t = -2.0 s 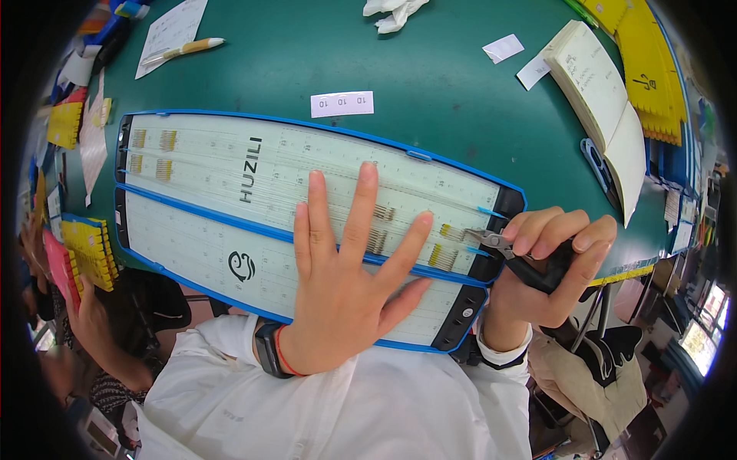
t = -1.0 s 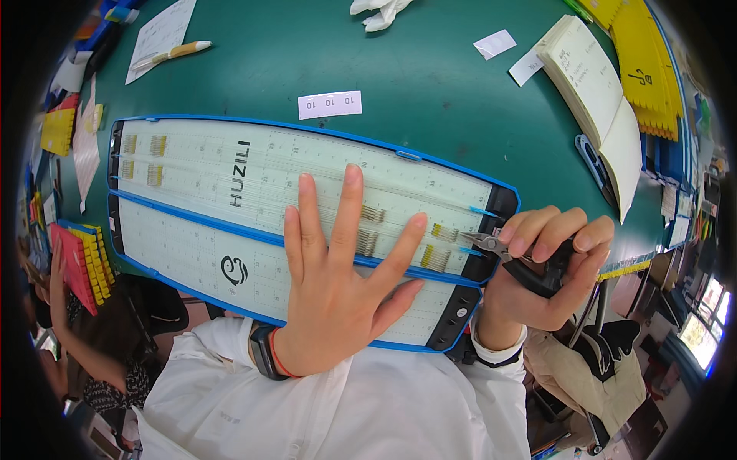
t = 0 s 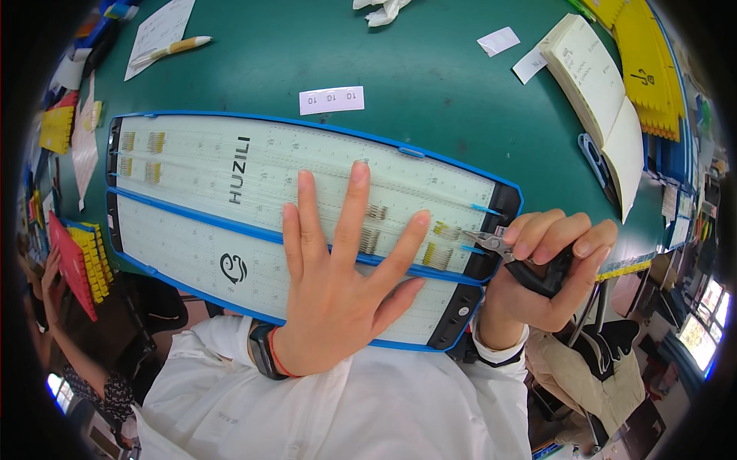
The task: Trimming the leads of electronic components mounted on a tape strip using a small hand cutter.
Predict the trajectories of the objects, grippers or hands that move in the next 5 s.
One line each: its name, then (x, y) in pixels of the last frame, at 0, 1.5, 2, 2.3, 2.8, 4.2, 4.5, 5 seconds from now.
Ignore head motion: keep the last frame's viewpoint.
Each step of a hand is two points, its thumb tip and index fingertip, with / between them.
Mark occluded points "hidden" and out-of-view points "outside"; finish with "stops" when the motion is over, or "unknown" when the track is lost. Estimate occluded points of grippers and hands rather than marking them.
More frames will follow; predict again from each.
black-handled pliers: (518, 260) (518, 259) (516, 260) (518, 261) (539, 212) (552, 198) stops
right hand: (614, 254)/(581, 248) (617, 259)/(585, 247) (613, 259)/(576, 249) (609, 264)/(573, 250) (508, 187)/(550, 156) (598, 294)/(601, 294) (399, 458)/(391, 456) unknown

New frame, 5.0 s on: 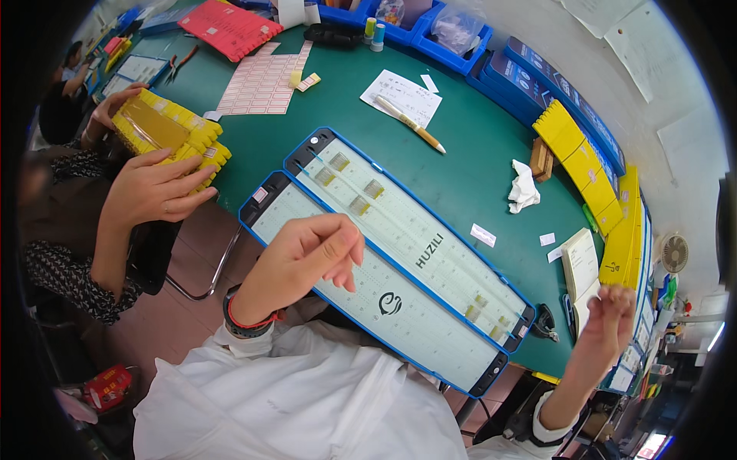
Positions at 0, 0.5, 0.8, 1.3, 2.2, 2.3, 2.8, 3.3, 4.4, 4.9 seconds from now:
thin fishing line with hooks: hidden hidden (426, 287) (380, 173) (481, 185) (496, 187) hidden hidden (337, 162) (330, 164)
left hand: (354, 234)/(359, 264) (421, 296)/(408, 310) (401, 282)/(398, 292) (325, 179)/(309, 145) (305, 171)/(307, 143) (302, 170)/(304, 142) (317, 169)/(320, 141) (468, 449)/(479, 440) (322, 182)/(303, 146) (324, 186)/(299, 148)
right hand: (624, 297)/(621, 297) (463, 307)/(451, 276) (456, 294)/(450, 278) (384, 177)/(387, 172) (481, 131)/(493, 139) (525, 137)/(509, 130) (605, 137)/(589, 128) (605, 160)/(591, 141) (340, 156)/(375, 155) (337, 160)/(368, 157)

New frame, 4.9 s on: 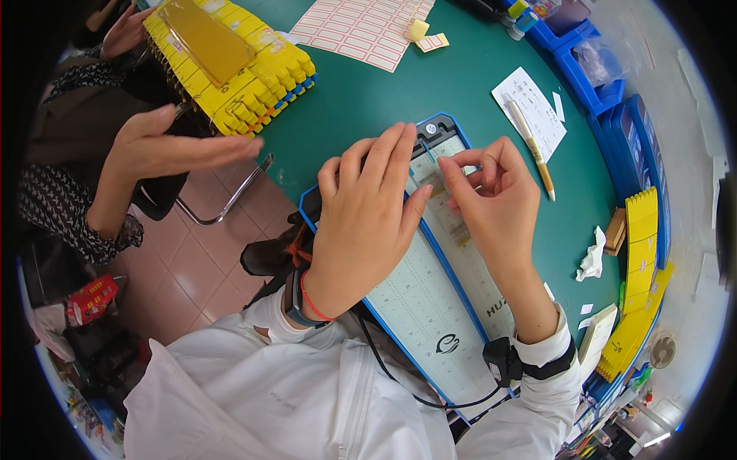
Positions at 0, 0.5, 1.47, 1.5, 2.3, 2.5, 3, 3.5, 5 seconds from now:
thin fishing line with hooks: (435, 164) (464, 202) (567, 314) (568, 316) (571, 307) stops
left hand: (420, 191)/(405, 133) (416, 190)/(427, 152) (418, 193)/(424, 158) (417, 192)/(422, 157) (476, 374)/(511, 340) (470, 366)/(504, 335) (467, 364)/(499, 334) (462, 367)/(497, 336) (460, 364)/(495, 337)
right hand: (446, 164)/(487, 181) (476, 215)/(505, 214) (562, 328)/(569, 321) (559, 336)/(568, 328) (541, 390)/(566, 371) (526, 387)/(554, 367) (572, 402)/(577, 390) (571, 376)/(563, 374) (569, 379)/(562, 379)

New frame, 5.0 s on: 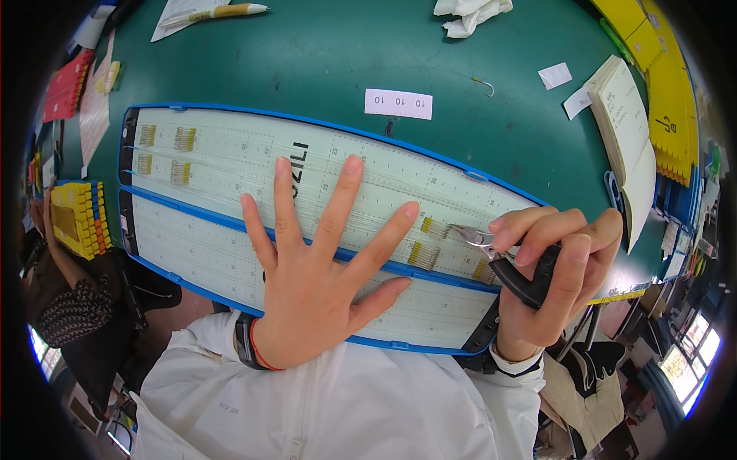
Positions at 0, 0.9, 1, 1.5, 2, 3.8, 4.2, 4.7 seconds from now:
black-handled pliers: (509, 258) (600, 231) (600, 231) (600, 231) (600, 231) (545, 271) (545, 267) (544, 265)
thin fishing line with hooks: (485, 86) hidden hidden hidden hidden (499, 247) (502, 240) (502, 239)
left hand: (387, 280)/(402, 218) (394, 279)/(409, 211) (389, 286)/(406, 220) (392, 286)/(409, 222) (392, 315)/(410, 265) (419, 278)/(443, 228) (415, 274)/(441, 227) (416, 272)/(442, 226)
right hand: (581, 243)/(574, 241) (502, 149)/(499, 93) (503, 158)/(497, 115) (506, 161)/(508, 144) (521, 251)/(520, 228) (627, 267)/(599, 258) stops

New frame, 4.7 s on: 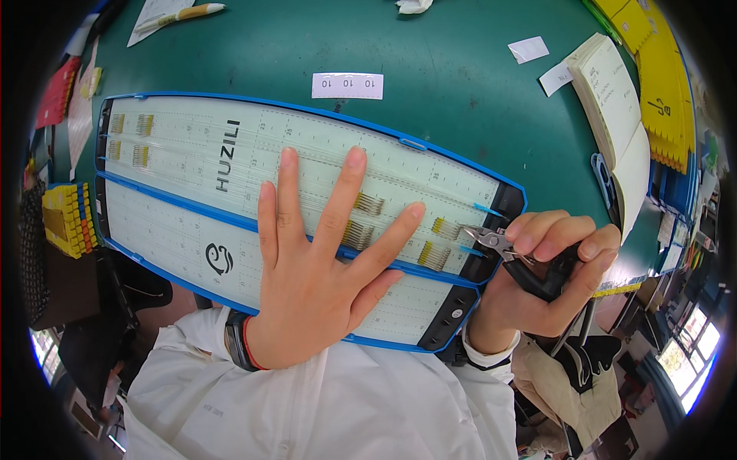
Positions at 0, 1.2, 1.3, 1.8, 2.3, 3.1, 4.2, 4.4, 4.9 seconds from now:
black-handled pliers: (521, 258) (565, 237) stops
thin fishing line with blue sleeve: hidden hidden hidden hidden hidden hidden (175, 271) (173, 267) (199, 276)
left hand: (383, 266)/(407, 216) (380, 267)/(386, 197) (366, 260)/(376, 195) (364, 247)/(379, 185) (384, 263)/(393, 192) (91, 251)/(127, 276) (160, 276)/(174, 264) (171, 281)/(175, 274) (201, 284)/(179, 285)
right hand: (622, 260)/(585, 249) (526, 233)/(573, 205) (576, 258)/(606, 245) (581, 295)/(589, 296) (600, 307)/(599, 307) unknown

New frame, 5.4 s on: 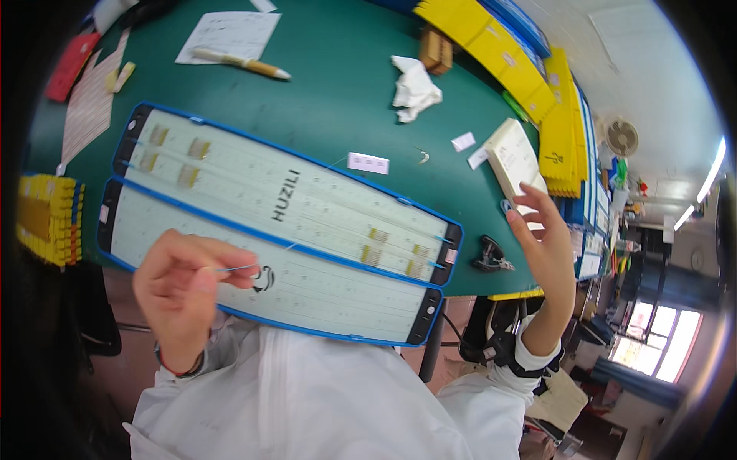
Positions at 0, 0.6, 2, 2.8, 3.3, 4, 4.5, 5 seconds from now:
blue thread snips: (509, 210) (500, 221) (460, 213) (488, 191) (457, 201) (458, 206) (450, 206) (470, 200)
thin fishing line with blue sleeve: (236, 268) (397, 187) (391, 194) (380, 174) (377, 195) stops
left hand: (216, 271)/(216, 268) (368, 174)/(363, 179) (365, 196)/(371, 182) (358, 171)/(347, 172) (359, 211)/(343, 196) (361, 219)/(348, 202) (362, 214)/(347, 200) (358, 209)/(342, 198)
right hand: (510, 218)/(522, 186) (499, 225)/(505, 211) (397, 199)/(399, 199) (514, 231)/(497, 172) (484, 214)/(466, 177) (479, 219)/(464, 186) (474, 217)/(456, 187) (484, 215)/(471, 186)

